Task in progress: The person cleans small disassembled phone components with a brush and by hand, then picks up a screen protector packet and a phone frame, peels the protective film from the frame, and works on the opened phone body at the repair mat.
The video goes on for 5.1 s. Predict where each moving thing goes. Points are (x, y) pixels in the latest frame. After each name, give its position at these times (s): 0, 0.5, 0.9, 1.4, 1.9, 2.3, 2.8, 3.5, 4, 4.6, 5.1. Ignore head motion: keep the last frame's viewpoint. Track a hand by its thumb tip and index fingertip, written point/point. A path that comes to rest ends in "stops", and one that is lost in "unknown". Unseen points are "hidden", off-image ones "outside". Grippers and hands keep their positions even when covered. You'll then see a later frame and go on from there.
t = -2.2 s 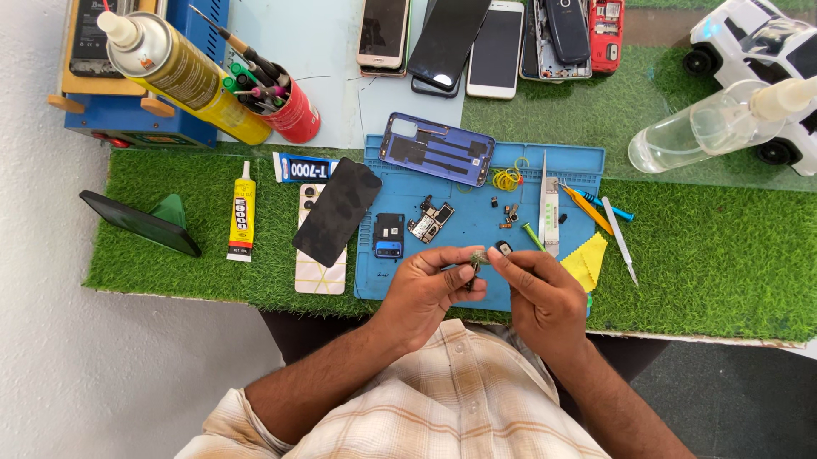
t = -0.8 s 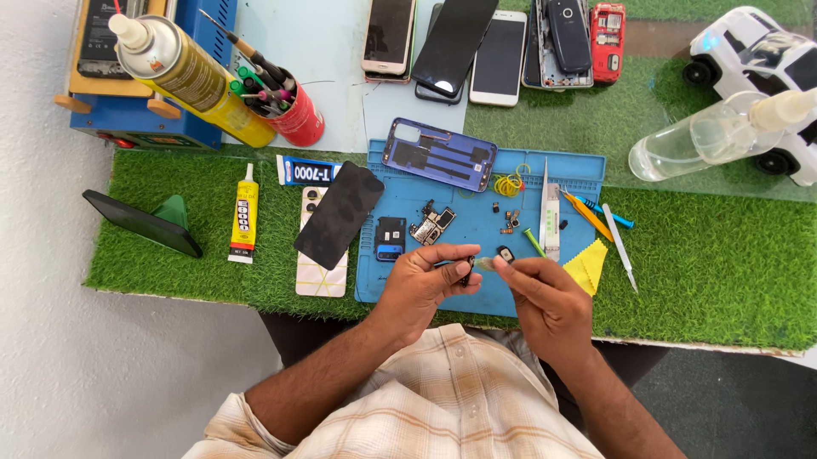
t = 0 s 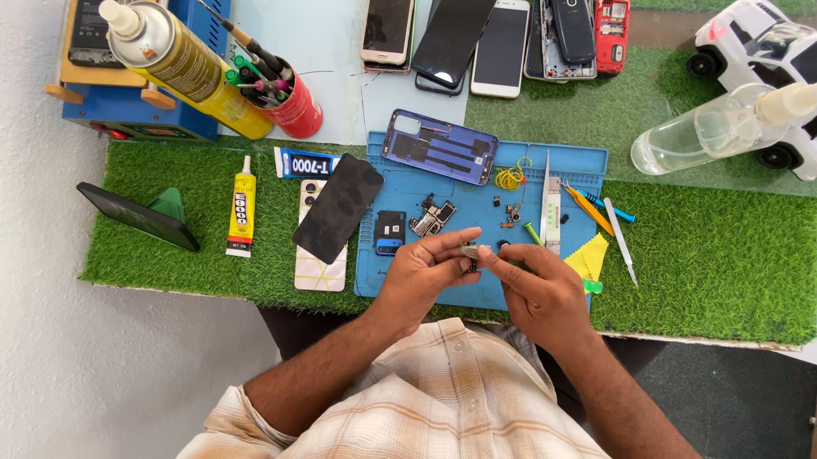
small black circuit board: (472, 261) (479, 262) (475, 264) (462, 256) (469, 264) (459, 261) (468, 263) (468, 246) (466, 248) (470, 268) (496, 261)
green toothbrush: (476, 252) (490, 242) (490, 256) (486, 253) (478, 248) (471, 260) (500, 276) (496, 247) (489, 256) (502, 276) (531, 270)
left hand: (466, 261)/(478, 234) (461, 254)/(483, 241) (457, 254)/(475, 231) (446, 231)/(485, 222) (445, 232)/(490, 226) (448, 232)/(483, 212) (461, 261)/(481, 205) (449, 243)/(470, 213) (450, 245)/(467, 208) (458, 263)/(468, 232) (298, 226)/(285, 202)
right hand: (504, 270)/(484, 248) (513, 267)/(499, 245) (512, 276)/(500, 254) (510, 272)/(499, 249) (505, 275)/(488, 249) (498, 282)/(480, 258) (474, 274)/(484, 260) (508, 260)/(500, 227) (489, 270)/(488, 236) (488, 276)/(485, 259) (511, 266)/(513, 255)

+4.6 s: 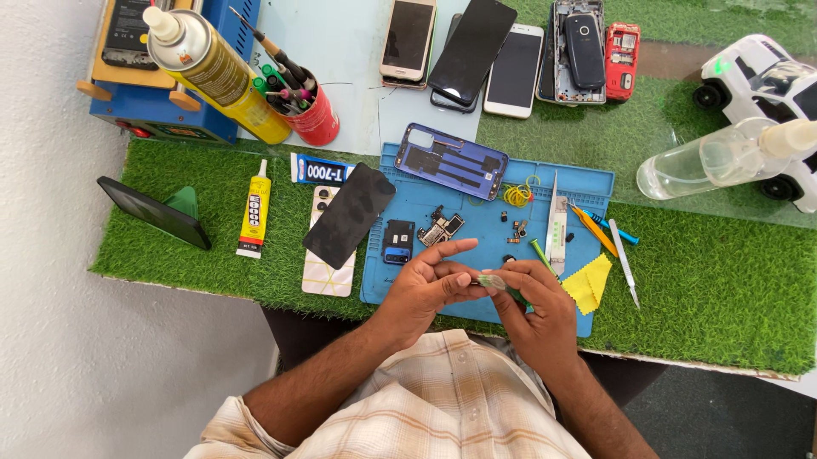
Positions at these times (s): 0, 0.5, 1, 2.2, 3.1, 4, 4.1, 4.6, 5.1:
small black circuit board: (475, 280) (495, 278) (506, 274) (502, 273) (499, 278) (491, 261) (481, 262) (479, 265) (481, 269)
green toothbrush: (507, 289) (535, 286) (546, 275) (541, 279) (546, 283) (503, 251) (487, 262) (471, 271) (540, 253)
left hand: (464, 274)/(475, 245) (309, 230)/(299, 206) (195, 251)/(169, 219) (169, 243)/(122, 203) (474, 271)/(503, 252) (480, 276)/(495, 235) (478, 272)/(494, 234) (470, 271)/(485, 236) (463, 272)/(477, 237)
right hand: (492, 289)/(491, 272) (515, 281)/(517, 270) (528, 273)/(532, 266) (524, 275)/(526, 268) (517, 284)/(520, 260) (516, 272)/(506, 241) (507, 281)/(492, 251) (498, 290)/(480, 264) (541, 265)/(545, 237)

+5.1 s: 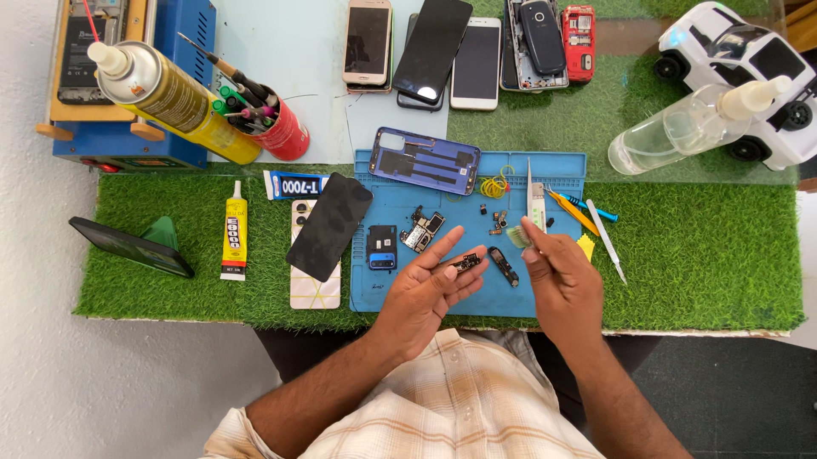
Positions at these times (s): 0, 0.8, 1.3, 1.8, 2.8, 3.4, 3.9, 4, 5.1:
small black circuit board: (465, 264) (469, 295) (507, 222) (499, 216) stops
green toothbrush: (523, 241) (505, 296) (538, 224) (551, 235) (551, 240) (530, 251) (512, 257) (489, 285) (590, 233)
black PH Glass screen protector sheet: (329, 227) (329, 227) (340, 216) (319, 221) (467, 291) (467, 305) (431, 244) (429, 233) (400, 265)
left hand: (450, 269)/(461, 232) (450, 304)/(463, 271) (350, 241)/(320, 200) (337, 245)/(291, 200) (446, 271)/(484, 264) (453, 279)/(490, 285) (394, 228)/(449, 219) (388, 217)/(450, 204) (355, 254)/(418, 247)
right hand: (526, 253)/(525, 224) (486, 301)/(484, 290) (522, 225)/(525, 214) (537, 234)/(541, 222) (521, 254)/(528, 226) (500, 248)/(501, 246) (528, 269)/(534, 217) (504, 296)/(494, 253) (465, 306)/(453, 283)

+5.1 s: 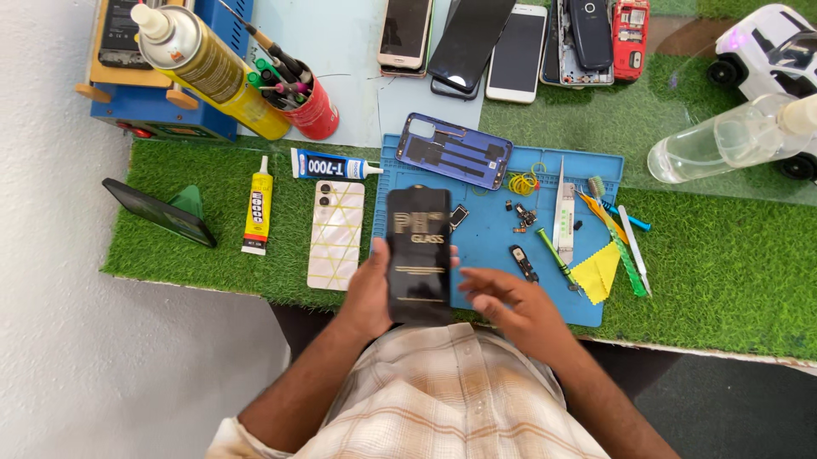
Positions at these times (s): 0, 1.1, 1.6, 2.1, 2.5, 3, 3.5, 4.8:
black PH Glass screen protector sheet: (419, 255) (512, 265) (503, 264) (499, 263) (506, 261) (627, 224) (625, 234) (613, 238)
phone frame with black display: (120, 31) (120, 31) (120, 31) (120, 31) (120, 31) (120, 31) (120, 31) outside
left hand: (373, 240)/(437, 238) (127, 55)/(119, 22) (115, 40)/(128, 18) (138, 31)/(126, 21) (129, 21)/(122, 20) (135, 32)/(125, 23) (145, 34)/(122, 19) (150, 69)/(119, 36)
right hand: (479, 302)/(468, 278) (487, 287)/(489, 288) (482, 289)/(483, 283) (481, 288)/(482, 283) (485, 286)/(487, 285) (586, 256)/(586, 250) (584, 260)/(586, 254) (575, 261)/(577, 260)

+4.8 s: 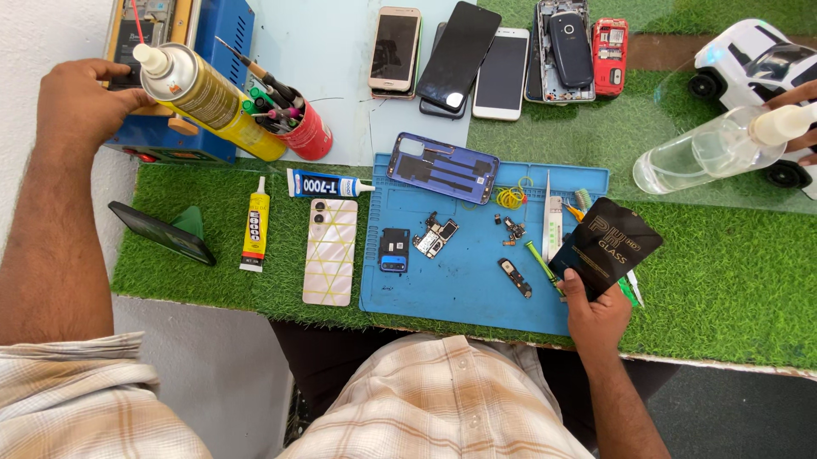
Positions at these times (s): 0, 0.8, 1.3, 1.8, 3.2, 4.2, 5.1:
phone frame with black display: (138, 34) (143, 31) (140, 33) (141, 33) (146, 22) (146, 23) (16, 172)
left hand: (155, 98)/(127, 69) (163, 96)/(129, 70) (156, 78)/(127, 65) (159, 79)/(126, 68) (162, 64)/(124, 43) (167, 60)/(94, 13) outside/(66, 185)

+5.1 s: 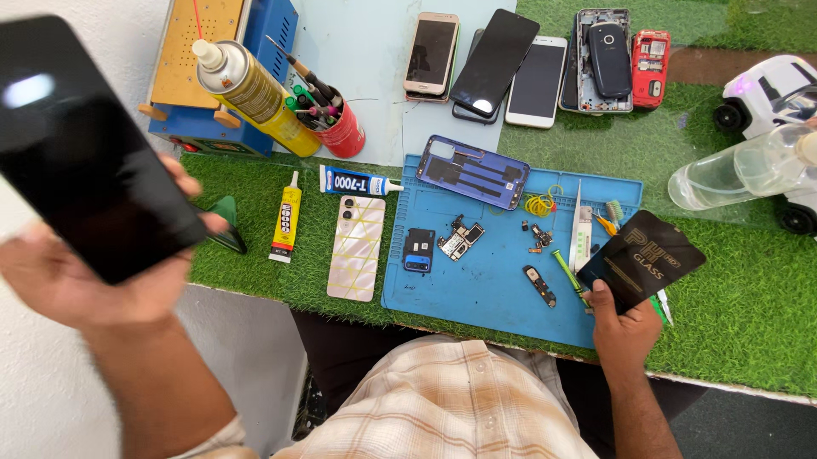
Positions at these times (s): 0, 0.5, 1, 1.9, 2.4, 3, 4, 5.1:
black PH Glass screen protector sheet: (641, 261) (678, 311) (721, 278) (698, 331) (704, 426) (602, 413) (598, 301) (535, 283)
phone frame with black display: (87, 147) (488, 247) (492, 304) (492, 341) (496, 351) (495, 346) (502, 352) (501, 355)
left hand: (26, 230)/(122, 165) (440, 243)/(510, 245) (447, 285)/(517, 280) (442, 316)/(521, 320) (448, 332)/(525, 333) (460, 330)/(529, 327) (463, 323)/(525, 340) (481, 304)/(536, 345)
right hand: (600, 282)/(602, 281) (591, 317)/(589, 300) (592, 305)/(594, 288) (565, 328)/(571, 308) (566, 346)/(576, 330) (576, 363)/(564, 332) (583, 347)/(577, 325) (568, 313)/(541, 297)

